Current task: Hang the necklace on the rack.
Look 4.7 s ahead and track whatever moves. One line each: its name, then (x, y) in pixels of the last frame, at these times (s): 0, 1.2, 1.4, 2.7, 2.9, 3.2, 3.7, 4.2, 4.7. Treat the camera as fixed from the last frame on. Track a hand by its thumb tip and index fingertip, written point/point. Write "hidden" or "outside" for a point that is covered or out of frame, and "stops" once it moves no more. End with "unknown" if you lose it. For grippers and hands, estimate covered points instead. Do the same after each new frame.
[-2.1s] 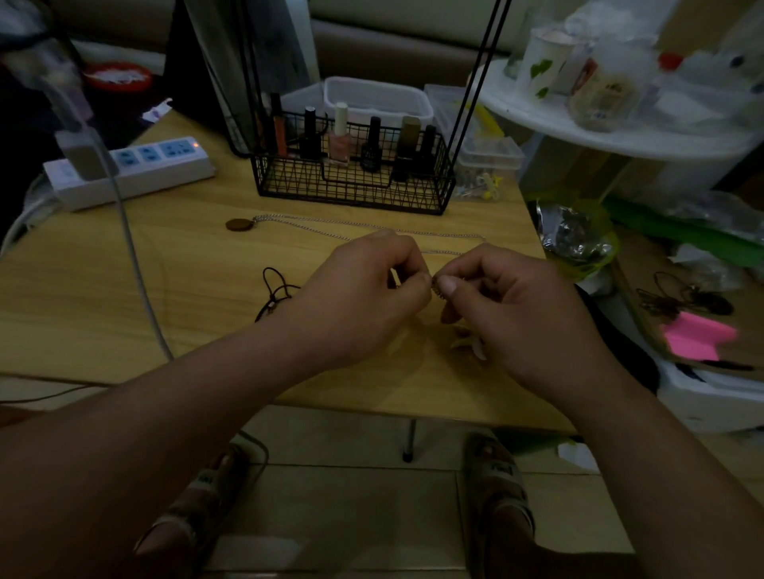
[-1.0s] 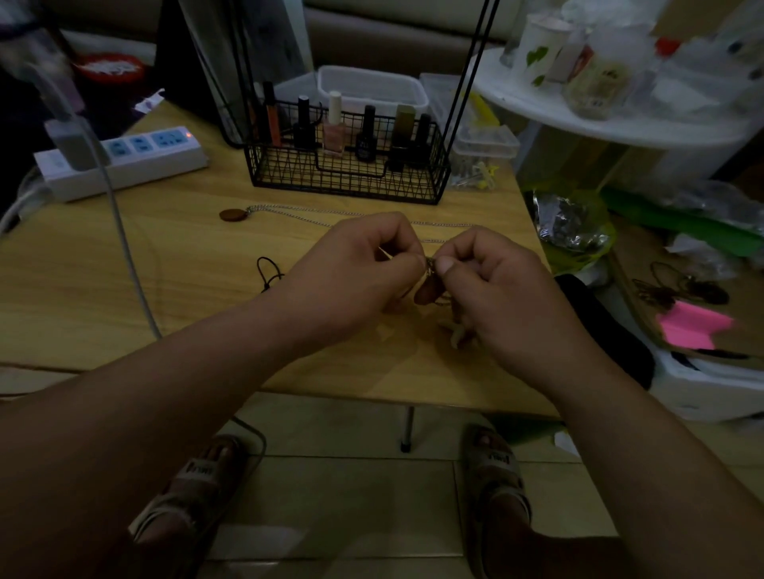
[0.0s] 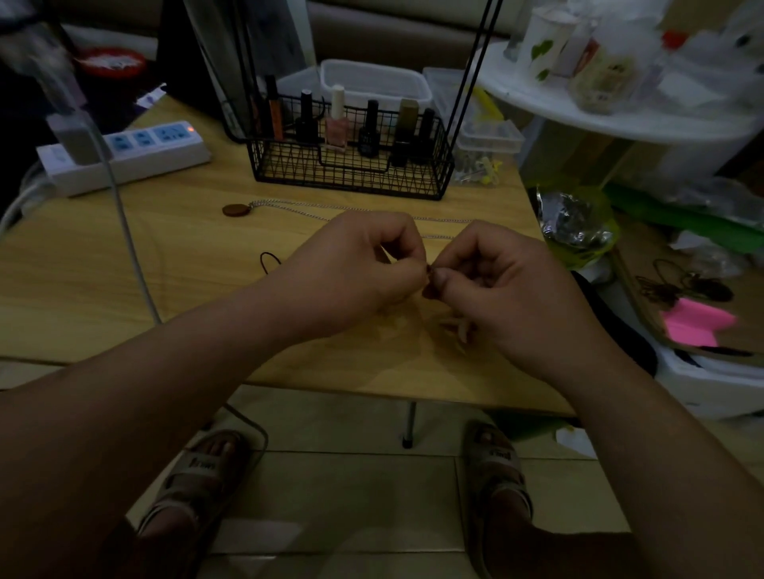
gold necklace with white starfish pendant: (460, 330) (434, 268) (425, 270) (435, 267) (437, 267) (448, 259) (458, 287) (496, 267) (468, 281)
left hand: (422, 273)/(420, 276) (420, 262)/(420, 269) (421, 257)/(425, 261) (421, 265)/(417, 274) (421, 268)/(417, 275) (418, 272)/(418, 280) (434, 278)/(440, 259) (416, 248)/(429, 232) (407, 219)/(415, 236)
right hand: (437, 278)/(441, 278) (446, 258)/(448, 263) (448, 263)/(446, 261) (453, 256)/(441, 255) (456, 252)/(450, 257) (488, 231)/(484, 241) (484, 214)/(446, 196) (498, 213)/(459, 235) (499, 211)/(463, 229)

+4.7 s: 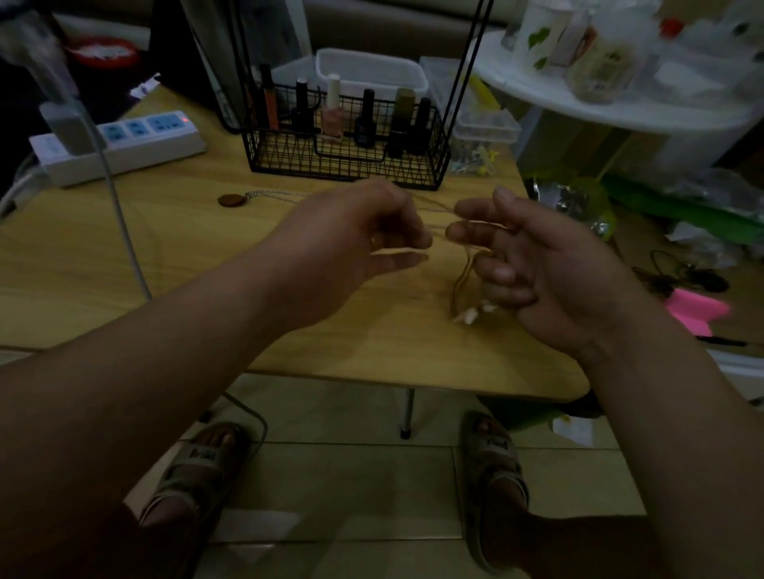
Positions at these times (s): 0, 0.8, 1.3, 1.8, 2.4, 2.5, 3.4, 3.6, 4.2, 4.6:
gold necklace with white starfish pendant: (463, 269) (426, 240) (441, 243) (462, 235) (469, 249) (463, 250) (445, 241) (440, 239) (435, 251) (426, 245)
left hand: (402, 207)/(411, 223) (356, 172)/(420, 158) (375, 172)/(394, 178) (355, 160)/(337, 187) (436, 253)/(432, 261) (429, 244)/(427, 257) (429, 248)/(430, 249) (426, 244)/(426, 248) (430, 245)/(427, 250) (418, 235)/(421, 248)
right hand: (494, 199)/(458, 217) (460, 244)/(441, 264) (492, 214)/(461, 224) (503, 209)/(475, 214) (496, 179)/(449, 217) (504, 176)/(448, 221) (455, 248)/(443, 261) (452, 249)/(444, 243) (444, 250)/(436, 259) (435, 241)/(432, 244)

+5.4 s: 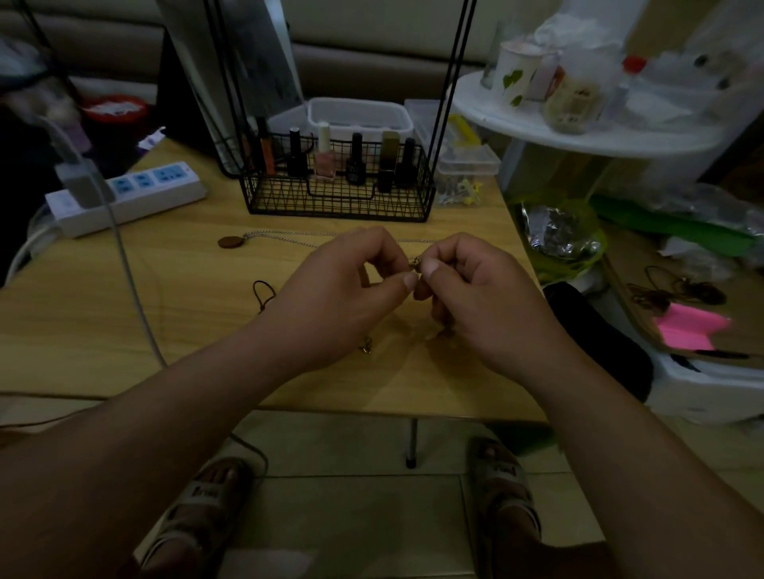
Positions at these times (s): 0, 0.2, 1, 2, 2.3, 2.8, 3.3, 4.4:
gold necklace with white starfish pendant: (415, 265) (414, 269) (404, 306) (407, 278) (400, 262) (365, 199) (371, 210) (395, 226)
left hand: (410, 279)/(405, 279) (407, 276)/(405, 277) (399, 274)/(401, 291) (396, 268)/(402, 271) (401, 277)/(404, 270) (362, 201)/(358, 205) (362, 212)/(364, 217) (377, 222)/(382, 238)
right hand: (427, 261)/(418, 271) (424, 262)/(415, 274) (419, 287)/(413, 292) (415, 283)/(412, 283) (413, 258)/(405, 267) (374, 191)/(372, 211) (382, 207)/(373, 230) (408, 230)/(397, 232)

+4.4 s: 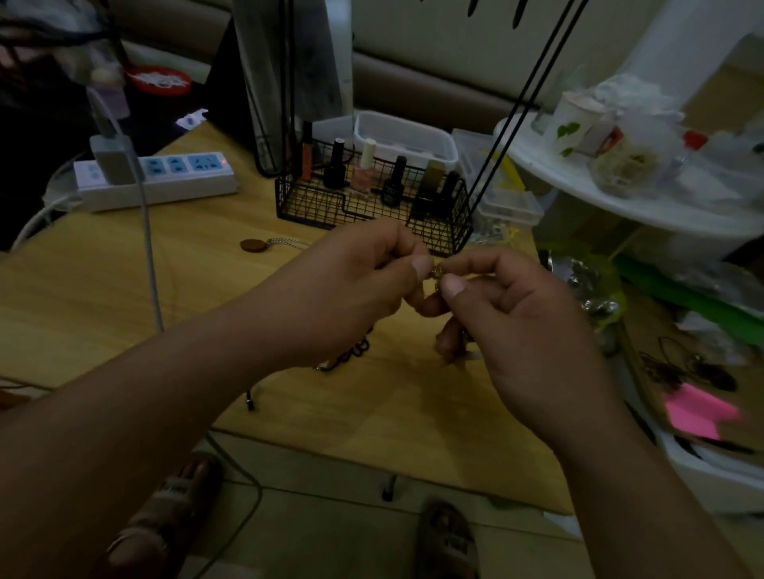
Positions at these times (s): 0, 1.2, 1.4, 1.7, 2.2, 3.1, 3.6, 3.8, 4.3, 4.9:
gold necklace with white starfish pendant: (437, 275) (429, 273) (432, 274) (420, 288) (421, 289) (417, 305) (410, 306) (413, 304) (410, 303) (435, 289)
left hand: (419, 266)/(421, 284) (408, 272)/(408, 284) (412, 271)/(413, 285) (408, 280)/(407, 295) (407, 282)/(405, 288) (406, 305)/(406, 311) (408, 309)/(402, 316) (405, 302)/(404, 311) (403, 299)/(404, 310) (410, 307)/(407, 294)
right hand: (450, 282)/(439, 282) (444, 270)/(426, 283) (445, 271)/(431, 283) (432, 286)/(425, 285) (433, 291)/(432, 297) (425, 306)/(425, 309) (419, 311)/(414, 312) (422, 299)/(421, 309) (421, 301)/(415, 302) (456, 281)/(444, 292)

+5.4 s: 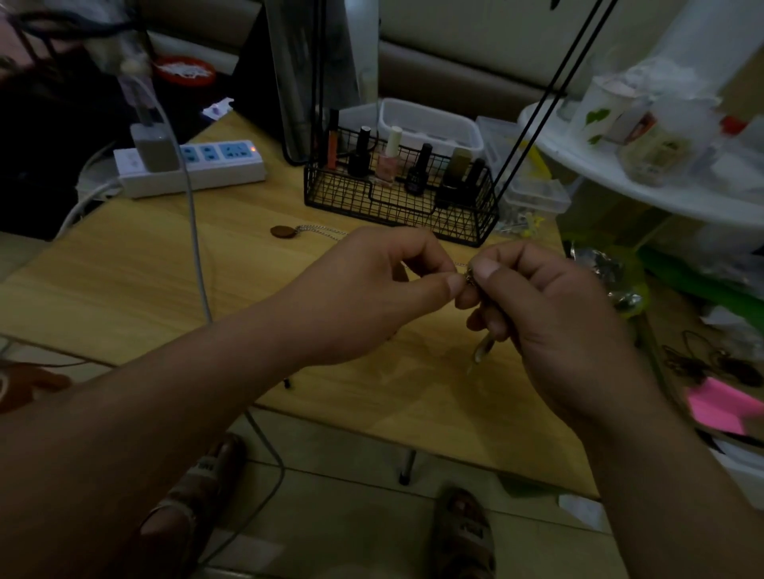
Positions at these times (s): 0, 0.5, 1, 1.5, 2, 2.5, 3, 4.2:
gold necklace with white starfish pendant: (468, 278) (463, 276) (464, 284) (456, 313) (458, 296) (451, 316) (447, 304) (500, 306)
left hand: (449, 283)/(445, 294) (444, 283)/(443, 292) (436, 290)/(440, 295) (443, 313)/(440, 319) (429, 292)/(427, 302) (428, 297)/(422, 302) (423, 299)/(419, 301) (431, 314)/(418, 309)
right hand: (482, 266)/(464, 280) (474, 268)/(459, 282) (482, 269)/(464, 287) (466, 297)/(453, 310) (482, 290)/(464, 302) (480, 295)/(460, 305) (473, 302)/(460, 307) (615, 244)/(606, 273)

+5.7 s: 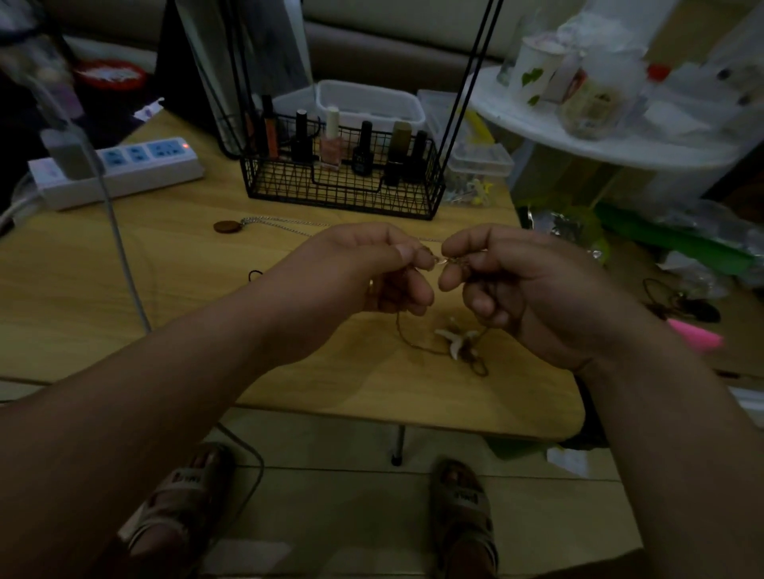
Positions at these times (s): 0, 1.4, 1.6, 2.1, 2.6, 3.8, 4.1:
gold necklace with white starfish pendant: (451, 338) (456, 264) (465, 259) (462, 238) (401, 237) (360, 253) (359, 255)
left hand: (404, 253)/(426, 266) (358, 12)/(375, 35) outside outside (282, 60)/(292, 74) (227, 209)/(224, 218) (233, 217)/(233, 214)
right hand: (474, 265)/(445, 255) (493, 211)/(480, 214) (505, 172)/(495, 176) (483, 132)/(470, 137) (418, 268)/(418, 271) (444, 258)/(451, 264) (439, 252)/(449, 249)

